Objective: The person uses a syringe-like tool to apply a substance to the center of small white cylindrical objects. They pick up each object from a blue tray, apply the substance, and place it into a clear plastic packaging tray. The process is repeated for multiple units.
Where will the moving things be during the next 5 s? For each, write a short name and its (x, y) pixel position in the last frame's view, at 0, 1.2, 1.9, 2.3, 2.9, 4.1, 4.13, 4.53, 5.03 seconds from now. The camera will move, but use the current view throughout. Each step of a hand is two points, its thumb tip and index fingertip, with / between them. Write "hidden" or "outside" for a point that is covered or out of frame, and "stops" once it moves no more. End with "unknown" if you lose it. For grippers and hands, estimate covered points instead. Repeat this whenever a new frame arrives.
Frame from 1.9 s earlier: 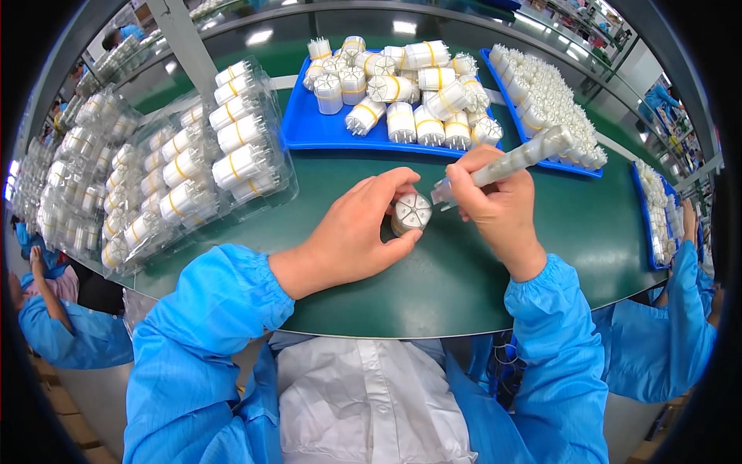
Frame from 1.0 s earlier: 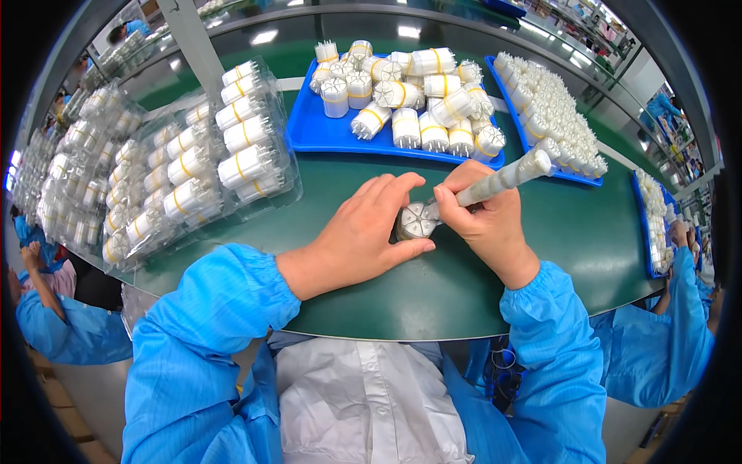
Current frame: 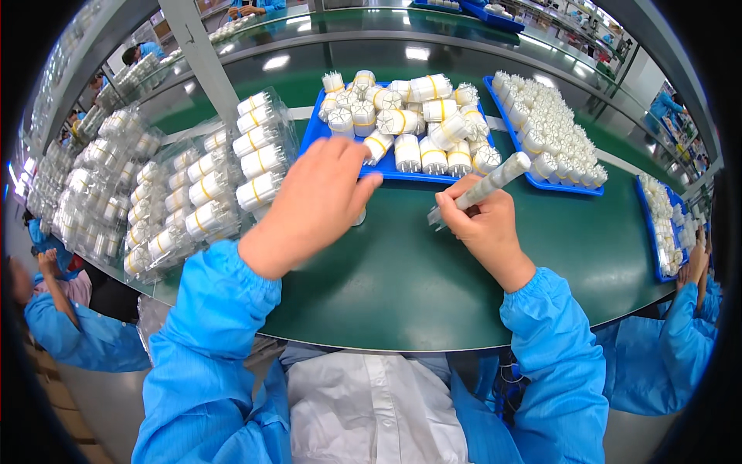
translucent syringe-like tool: (481, 190) (490, 184) (493, 176) (486, 178) (487, 176) (490, 175) (490, 175) (500, 173) (488, 178)
white cylinder with yellow band: (399, 122) (420, 226) (424, 225) (426, 225) (426, 227) (430, 229) (430, 229) (411, 260) hidden
left hand: (372, 180)/(367, 151) (424, 244)/(425, 206) (428, 241)/(431, 187) (432, 242)/(428, 190) (431, 246)/(429, 186) (429, 248)/(432, 186) (431, 246)/(434, 184) (410, 272)/(420, 210) (360, 211)/(349, 183)
right hand: (439, 197)/(445, 203) (447, 199)/(453, 198) (453, 191)/(456, 189) (445, 198)/(449, 194) (445, 197)/(448, 192) (449, 198)/(451, 192) (448, 199)/(450, 192) (460, 184)/(462, 180) (454, 188)/(458, 186)

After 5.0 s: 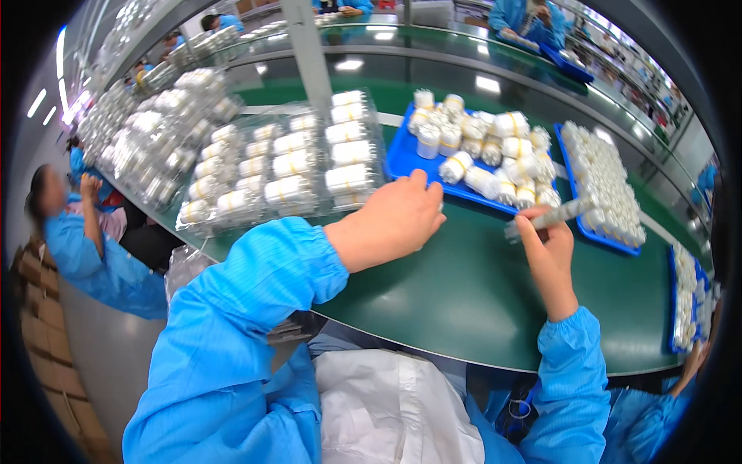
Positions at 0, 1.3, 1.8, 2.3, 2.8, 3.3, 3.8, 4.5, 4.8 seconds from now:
translucent syringe-like tool: (550, 218) (535, 229) (556, 221) (544, 227) (545, 223) (541, 225) (541, 223) (542, 222) (546, 220)
white cylinder with yellow band: (429, 140) (432, 140) (479, 228) (483, 247) (484, 244) (484, 243) (486, 244) stops
left hand: (436, 221)/(432, 193) (434, 145)/(418, 124) (466, 238)/(482, 206) (479, 268)/(491, 235) (479, 263)/(491, 212) (477, 261)/(490, 219) (477, 265)/(492, 213) (475, 263)/(490, 210) (476, 267)/(493, 217)
right hand: (519, 220)/(522, 219) (503, 231)/(512, 226) (515, 222)/(519, 218) (501, 234)/(507, 229) (509, 228)/(511, 227) (502, 230)/(506, 230) (504, 229)/(505, 227) (505, 230)/(508, 228) (510, 227)/(511, 227)

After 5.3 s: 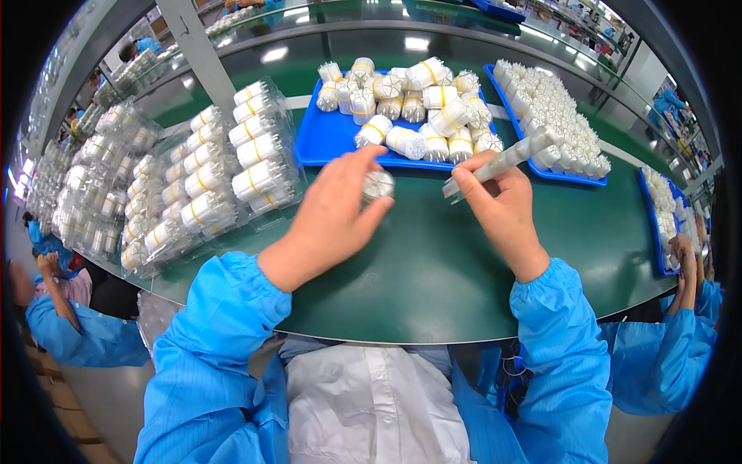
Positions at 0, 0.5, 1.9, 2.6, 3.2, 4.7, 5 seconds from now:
translucent syringe-like tool: (501, 164) (492, 163) (495, 168) (482, 175) (486, 167) (494, 164) (483, 166)
white cylinder with yellow band: (376, 188) (339, 183) stops
white cylinder with yellow band: (407, 143) hidden (423, 213) stops
left hand: (381, 203)/(380, 150) (403, 155)/(426, 133) (425, 231)/(430, 184) (424, 233)/(427, 180) (424, 233)/(424, 179) (423, 235)/(429, 176) (430, 236)/(428, 176)
right hand: (454, 175)/(459, 174) (450, 176)/(455, 172) (449, 182)/(453, 177) (437, 193)/(444, 188) (442, 186)/(448, 183) (451, 178)/(453, 177) (443, 184)/(445, 184)

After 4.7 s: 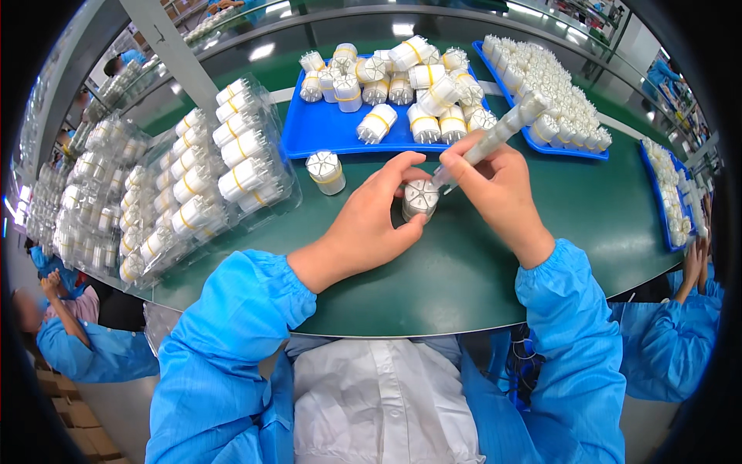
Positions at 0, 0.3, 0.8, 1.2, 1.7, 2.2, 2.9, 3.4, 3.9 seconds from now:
translucent syringe-like tool: (490, 142) (479, 144) (488, 141) (485, 148) (483, 149) (479, 157) (458, 161) (482, 145) (486, 153)
white cylinder with yellow band: (326, 173) (326, 173) (326, 173) (345, 163) hidden hidden hidden hidden hidden
white cylinder with yellow band: (420, 201) (418, 201) (330, 210) hidden hidden hidden hidden hidden hidden
white cylinder with yellow band: (348, 93) (348, 93) (348, 93) (348, 93) (348, 93) (348, 93) (344, 93) (408, 200) (413, 202)
left hand: (420, 221)/(422, 159) (428, 222)/(422, 158) (328, 208)/(323, 154) (352, 178)/(331, 155) (154, 133)/(141, 128) (168, 92)/(164, 102) (340, 98)/(339, 74) (414, 219)/(411, 155) (419, 220)/(420, 165)
right hand: (446, 159)/(448, 158) (438, 166)/(440, 166) (441, 160)/(446, 157) (448, 163)/(453, 162) (448, 163)/(454, 163) (443, 170)/(449, 169) (427, 176)/(436, 166) (435, 166)/(438, 161) (436, 172)/(444, 170)

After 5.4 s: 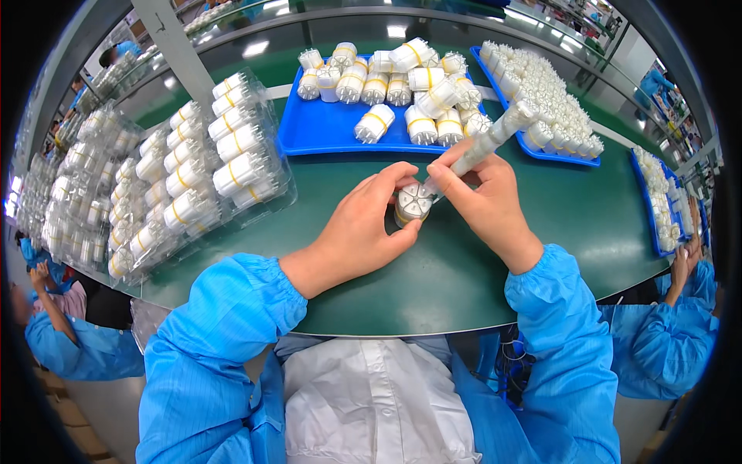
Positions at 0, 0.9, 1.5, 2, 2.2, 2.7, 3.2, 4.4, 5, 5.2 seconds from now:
translucent syringe-like tool: (479, 150) (481, 150) (495, 145) (484, 145) (478, 152) (496, 144) (482, 153) (490, 141) (488, 141) (478, 142)
white cylinder with yellow band: (413, 205) (409, 204) (389, 192) (363, 182) (355, 179) (330, 169) stops
white cylinder with yellow band: (373, 124) (373, 124) (373, 124) (379, 115) (380, 119) (406, 183) (413, 199) stops
left hand: (418, 227)/(413, 168) (409, 221)/(408, 160) (394, 210)/(395, 157) (379, 151)/(375, 134) (385, 144)/(379, 131) (412, 200)/(416, 162) (420, 220)/(422, 176) (420, 212)/(414, 158) (421, 213)/(414, 158) (426, 215)/(419, 160)
right hand: (434, 168)/(439, 167) (435, 170)/(438, 168) (448, 155)/(448, 154) (438, 162)/(443, 157) (435, 167)/(438, 164) (448, 154)/(453, 151) (437, 168)/(442, 163) (441, 159)/(442, 156) (445, 157)/(446, 155) (438, 162)/(440, 160)

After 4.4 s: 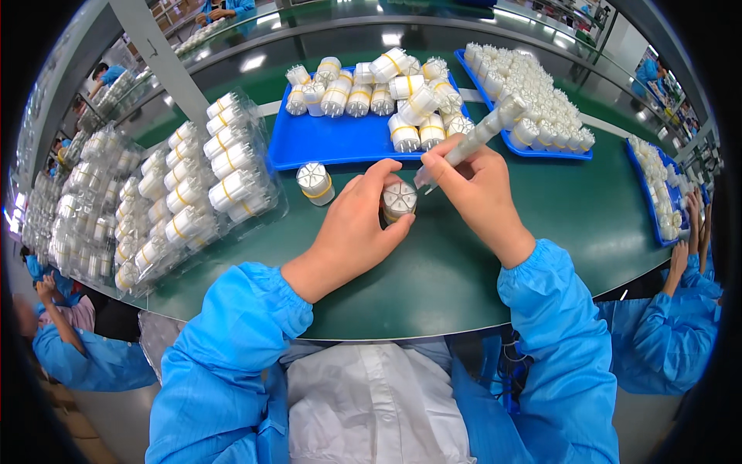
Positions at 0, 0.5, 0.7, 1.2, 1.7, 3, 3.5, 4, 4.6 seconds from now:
translucent syringe-like tool: (470, 144) (468, 144) (459, 146) (465, 147) (477, 143) (463, 156) (463, 160) (445, 158) (449, 152)
white cylinder with yellow band: (399, 203) (401, 204) (403, 205) (404, 207) (376, 223) hidden hidden hidden hidden
left hand: (407, 219)/(397, 166) (408, 220)/(397, 167) (412, 221)/(401, 168) (411, 224)/(400, 170) (383, 236)/(379, 198) (154, 180)/(146, 172) (131, 253)/(126, 244) (220, 350)/(215, 344) (204, 344)/(203, 341)

